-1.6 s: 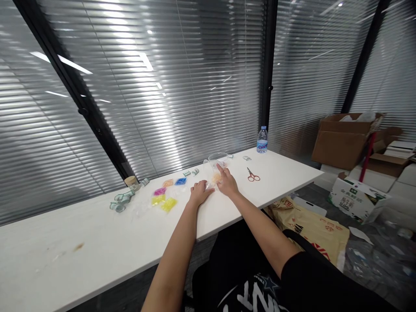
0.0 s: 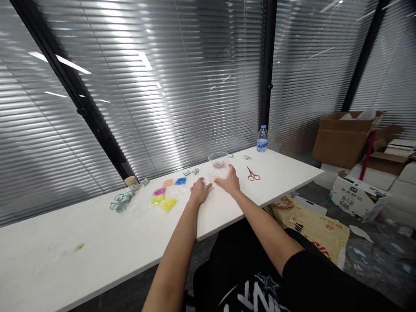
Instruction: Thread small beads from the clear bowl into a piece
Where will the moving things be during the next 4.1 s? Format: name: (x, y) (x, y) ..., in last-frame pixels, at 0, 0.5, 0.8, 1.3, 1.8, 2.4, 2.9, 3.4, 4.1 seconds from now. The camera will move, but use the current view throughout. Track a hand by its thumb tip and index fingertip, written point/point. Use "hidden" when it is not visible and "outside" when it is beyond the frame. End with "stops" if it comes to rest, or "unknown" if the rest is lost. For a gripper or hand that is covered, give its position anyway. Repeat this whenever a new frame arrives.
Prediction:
right hand: (221, 173)/(226, 165) (216, 175)/(221, 163) (216, 176)/(219, 164) stops

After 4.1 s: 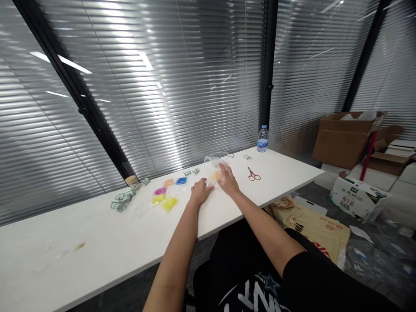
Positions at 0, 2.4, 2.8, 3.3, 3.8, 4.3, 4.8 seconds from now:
right hand: (216, 177)/(218, 166) (216, 177)/(217, 167) (216, 177)/(217, 167) (216, 177)/(216, 167) (216, 177)/(216, 167) (216, 177)/(218, 167) (220, 177)/(225, 171)

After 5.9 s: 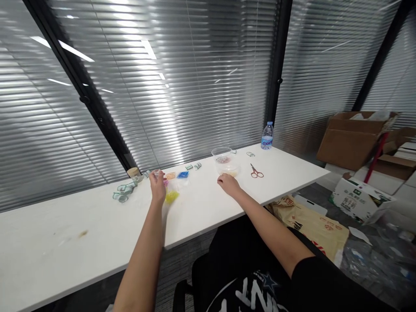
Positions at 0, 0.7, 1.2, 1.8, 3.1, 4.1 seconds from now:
small clear plastic container: (157, 174) (183, 182) (187, 183) (181, 178) (157, 183) (152, 183)
left hand: (162, 170)/(162, 169) (188, 184)/(185, 176) (192, 185)/(192, 179) (185, 178)/(185, 174) (158, 177)/(161, 179) (153, 178)/(156, 179)
right hand: (216, 183)/(218, 180) (215, 201)/(216, 199) (188, 181)/(190, 181) (180, 174)/(183, 169) (180, 194)/(183, 190) (172, 194)/(174, 189)

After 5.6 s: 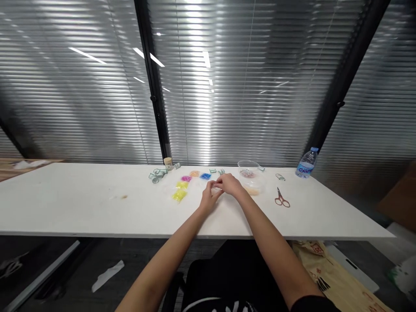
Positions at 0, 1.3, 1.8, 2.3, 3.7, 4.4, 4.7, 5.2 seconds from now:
clear bowl of peach beads: (251, 185) (251, 185) (251, 184) (250, 176) (246, 173) stops
small clear plastic container: (216, 187) (233, 188) stops
left hand: (221, 187)/(218, 183) (238, 187)/(235, 183) (235, 185)/(231, 180) (235, 185)/(232, 183) stops
right hand: (215, 185)/(217, 185) (242, 176)/(243, 175) (258, 181)/(258, 183) (252, 180)/(253, 180) (246, 183)/(247, 183) stops

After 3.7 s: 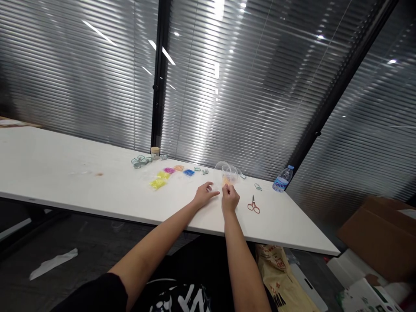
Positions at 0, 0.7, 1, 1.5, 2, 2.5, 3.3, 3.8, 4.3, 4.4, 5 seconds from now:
clear bowl of peach beads: (227, 176) (227, 176) (225, 176) (225, 175) (225, 175) (224, 176) (223, 176) (227, 179) (227, 186) stops
small clear plastic container: (211, 188) (212, 188) (212, 188) (212, 188) (212, 187) (212, 187) (212, 188) (212, 187) (211, 186) (211, 185) (227, 172)

